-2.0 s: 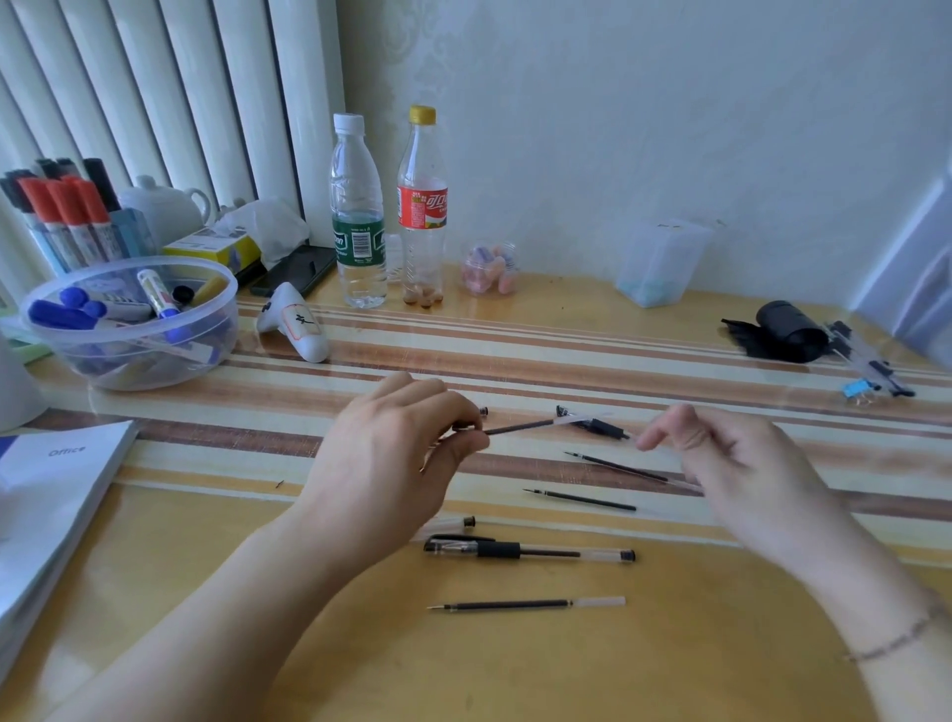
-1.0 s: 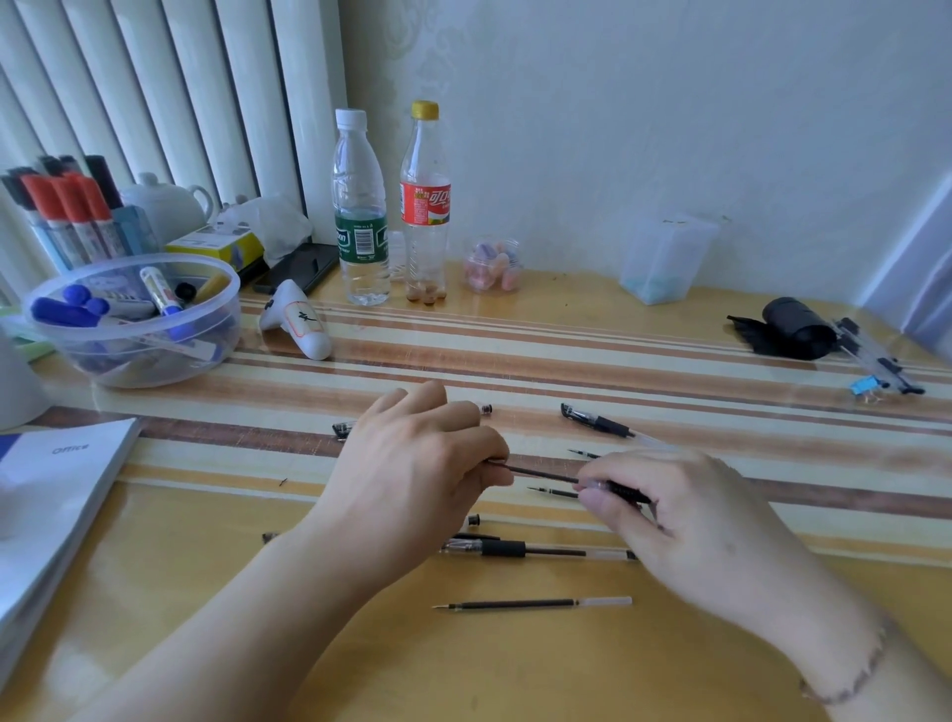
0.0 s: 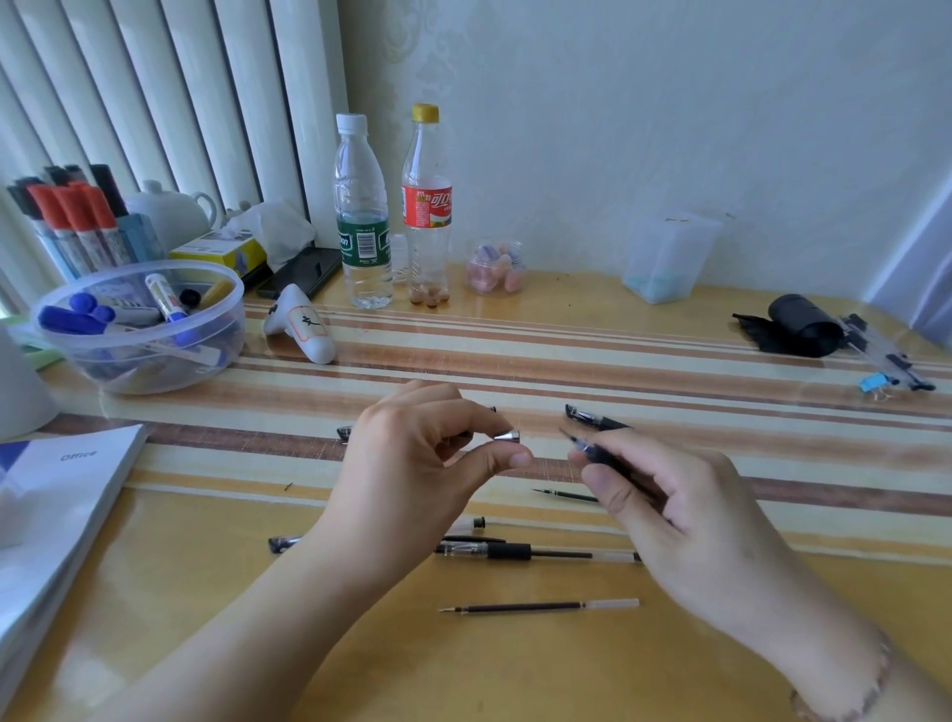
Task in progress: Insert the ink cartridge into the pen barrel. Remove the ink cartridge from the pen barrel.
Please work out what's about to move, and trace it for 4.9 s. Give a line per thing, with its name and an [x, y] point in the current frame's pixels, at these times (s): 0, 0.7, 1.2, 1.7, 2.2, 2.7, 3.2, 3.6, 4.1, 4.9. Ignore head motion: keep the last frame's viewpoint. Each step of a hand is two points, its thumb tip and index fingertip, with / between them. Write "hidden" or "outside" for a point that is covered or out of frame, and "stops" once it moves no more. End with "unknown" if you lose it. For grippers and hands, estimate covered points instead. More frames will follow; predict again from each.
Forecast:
clear gel pen with black grip: [640, 478] [609, 498] [605, 505] [596, 519] [622, 472] [615, 470] [602, 486] [600, 483] [615, 494] [611, 494]
clear gel pen with black grip: [416, 421] [416, 421] [416, 421] [416, 421] [416, 421] [416, 421] [416, 421] [416, 421] [420, 420] [542, 484]
clear pen cap with black clip: hidden hidden hidden hidden [499, 440] [504, 442] [525, 481] [526, 475] [556, 482] [556, 484]
left hand: [536, 447]/[515, 437] [563, 500]/[536, 493] [551, 498]/[526, 490] [549, 505]/[516, 508] [493, 448]/[528, 433] [507, 443]/[515, 469] [527, 480]/[551, 486] [543, 482]/[556, 462] [383, 413]/[387, 413] [534, 485]/[517, 492]
right hand: [587, 464]/[566, 460] [573, 499]/[584, 507] [564, 524]/[582, 508] [575, 504]/[586, 543] [594, 489]/[593, 465] [600, 479]/[594, 463] [589, 488]/[576, 477] [586, 492]/[577, 483] [616, 477]/[599, 474] [573, 486]/[569, 512]

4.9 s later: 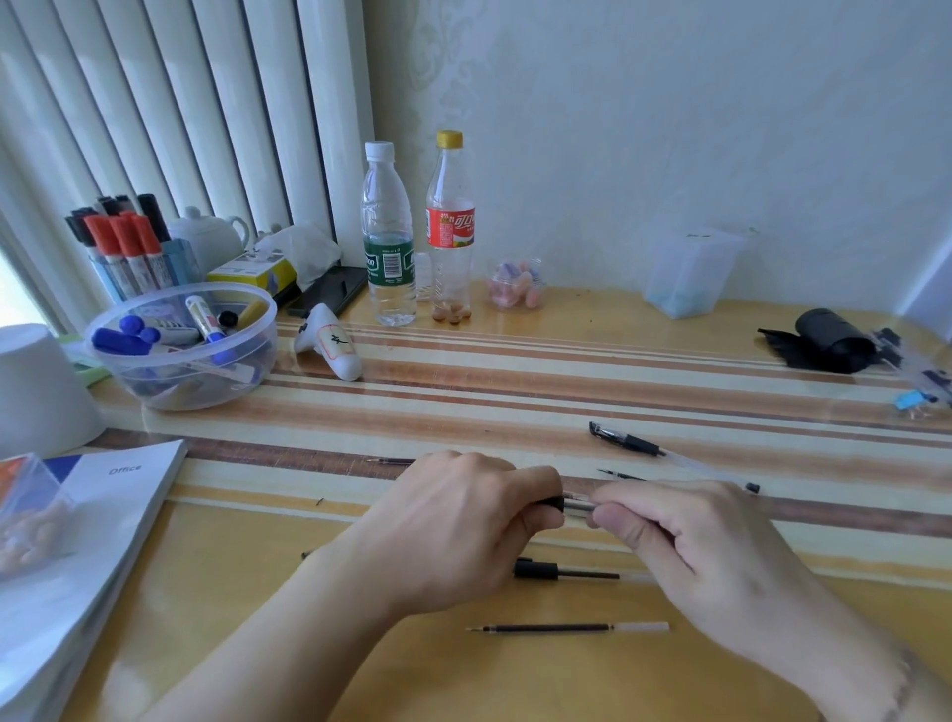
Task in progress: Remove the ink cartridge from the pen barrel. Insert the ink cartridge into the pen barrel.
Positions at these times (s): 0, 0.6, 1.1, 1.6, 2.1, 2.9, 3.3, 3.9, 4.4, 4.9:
clear gel pen with black grip: [573, 506] [596, 490] [606, 493] [626, 499] [735, 485] [681, 434] [463, 445] [511, 436] [629, 469] [629, 480]
thin black ink cartridge: hidden hidden hidden [549, 480] [560, 449] [575, 426] [413, 430] [358, 458] stops
thin black ink cartridge: [402, 462] [402, 462] [402, 462] [402, 462] [406, 441] [411, 420] [343, 325] [390, 370] [503, 427] [510, 442]
clear pen cap with black clip: hidden hidden [494, 470] [485, 468] [448, 434] hidden hidden hidden hidden hidden
left hand: [562, 505]/[544, 512] [537, 462]/[503, 502] [537, 450]/[505, 502] [525, 468]/[520, 503] [495, 437]/[496, 466] [384, 406]/[394, 414] [303, 347]/[318, 347] [375, 360]/[392, 370] [450, 401]/[456, 422] [452, 413]/[459, 431]
right hand: [601, 507]/[596, 532] [626, 487]/[610, 512] [596, 515]/[621, 487] [598, 522]/[596, 479] [651, 462]/[625, 475] [655, 427]/[636, 454] [486, 431]/[476, 432] [552, 427]/[526, 426] [591, 445]/[572, 444] [582, 462]/[562, 468]

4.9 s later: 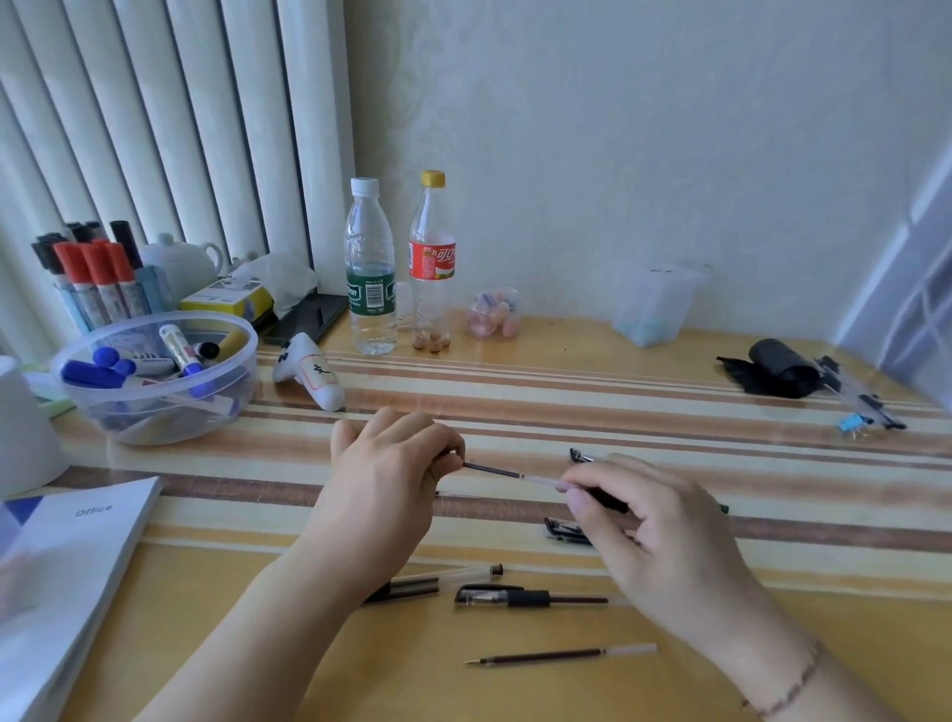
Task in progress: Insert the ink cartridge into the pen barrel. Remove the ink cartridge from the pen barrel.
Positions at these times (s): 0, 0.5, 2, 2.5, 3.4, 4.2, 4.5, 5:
clear gel pen with black grip: [632, 511] [614, 493] [570, 524] [571, 533] [582, 492] [489, 470] [396, 460] [400, 470]
thin black ink cartridge: [506, 473] [569, 435] hidden hidden hidden hidden hidden hidden
clear pen cap with black clip: hidden [414, 455] [471, 513] [472, 522] [480, 479] hidden hidden [335, 470]
left hand: [445, 444]/[450, 462] [473, 419]/[470, 407] [518, 513]/[517, 503] [514, 519]/[508, 521] [484, 474]/[509, 416] [458, 466]/[481, 460] [351, 454]/[380, 450] [390, 444]/[394, 427]
right hand: [573, 490]/[553, 497] [575, 475]/[557, 472] [551, 513]/[553, 531] [544, 523]/[561, 542] [596, 497]/[568, 463] [577, 497]/[574, 453] [680, 478]/[679, 483] [669, 470]/[667, 473]

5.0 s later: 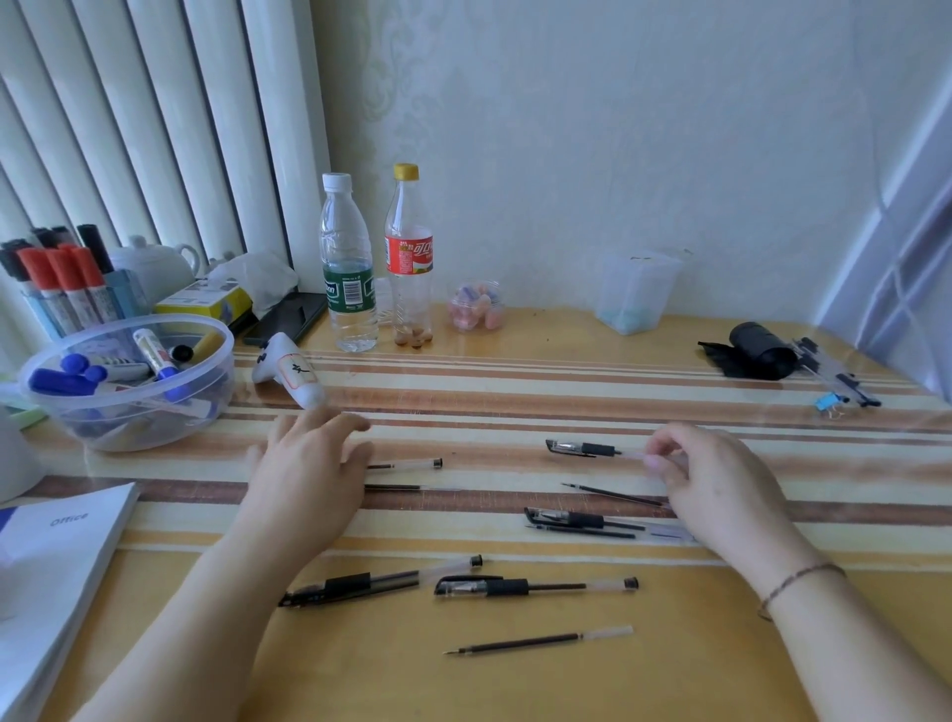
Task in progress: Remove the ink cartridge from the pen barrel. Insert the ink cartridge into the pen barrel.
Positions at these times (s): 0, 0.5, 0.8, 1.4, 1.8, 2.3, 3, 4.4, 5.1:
clear gel pen with black grip: [628, 453] [537, 503] [531, 509] [552, 487] [543, 483] [551, 495] [672, 434] [676, 480] [622, 503]
thin black ink cartridge: hidden hidden hidden hidden hidden hidden [472, 438] [600, 480] [600, 480]
thin black ink cartridge: [632, 497] [632, 497] [632, 497] [632, 497] [632, 497] [632, 497] [632, 497] [632, 499] [536, 509]
left hand: [368, 441]/[372, 423] [511, 507]/[493, 522] [512, 515]/[500, 522] [494, 476]/[463, 510] [480, 457]/[444, 512] [488, 458]/[456, 510] [421, 421]/[417, 462] [471, 473]/[461, 491] [497, 499]/[496, 505]
right hand: [646, 455]/[645, 458] [537, 491]/[522, 507] [532, 503]/[516, 514] [563, 476]/[552, 494] [540, 495]/[553, 480] [530, 507]/[552, 487] [636, 450]/[646, 452] [620, 498]/[628, 503] [569, 508]/[568, 502]

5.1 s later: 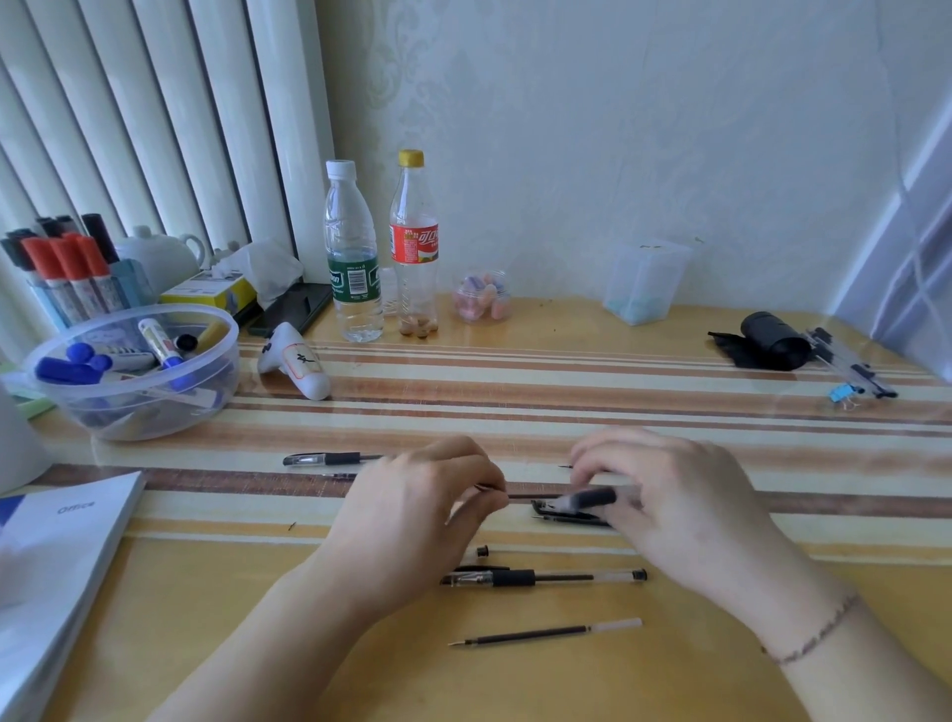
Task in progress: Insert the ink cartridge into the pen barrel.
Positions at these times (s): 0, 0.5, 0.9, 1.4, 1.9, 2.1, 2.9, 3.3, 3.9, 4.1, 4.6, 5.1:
clear gel pen with black grip: [632, 493] [671, 449] [673, 457] [672, 462] [595, 508] [593, 506] [587, 499] [583, 510] [568, 495] [571, 495] [587, 465] [584, 461]
thin black ink cartridge: [543, 499] [526, 434] [531, 448] [531, 449] [527, 497] [530, 492] hidden hidden hidden hidden hidden hidden
left hand: [504, 488]/[503, 495] [452, 438]/[456, 447] [453, 447]/[457, 454] [451, 449]/[452, 455] [522, 490]/[515, 493] [527, 483]/[516, 471] [532, 497]/[527, 486] [528, 495]/[523, 483] [511, 489]/[503, 484] [518, 483]/[497, 492] [418, 473]/[484, 391] [474, 470]/[476, 453]
right hand: [577, 498]/[576, 492] [632, 443]/[608, 428] [624, 450]/[595, 436] [626, 455]/[595, 445] [539, 520]/[546, 501] [544, 512]/[544, 502] [543, 510]/[530, 493] [532, 522]/[546, 499] [537, 505]/[555, 500] [549, 481]/[555, 506] [564, 475]/[575, 468] [573, 475]/[572, 461]

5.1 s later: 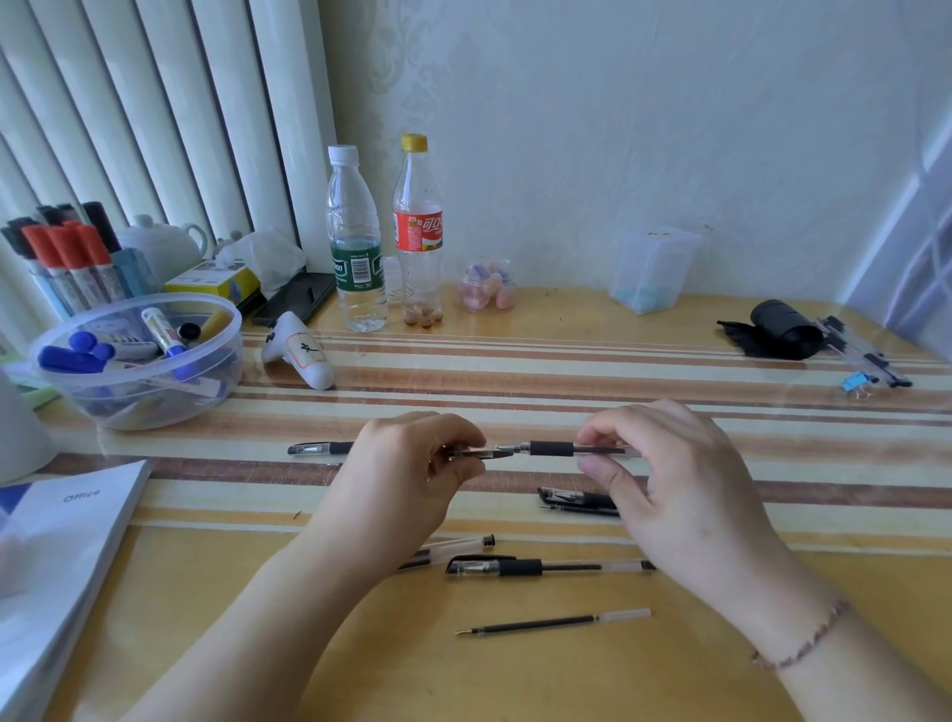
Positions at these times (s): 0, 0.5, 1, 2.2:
clear gel pen with black grip: [592, 450] [578, 460] [578, 467] [640, 454]
clear pen cap with black clip: [476, 453] [488, 462] [493, 467] [577, 441]
left hand: [480, 459]/[482, 442] [500, 468]/[504, 452] [504, 477]/[512, 460] [502, 471]/[500, 447]
right hand: [581, 464]/[581, 450] [573, 474]/[573, 461] [581, 478]/[575, 470] [629, 462]/[628, 441]

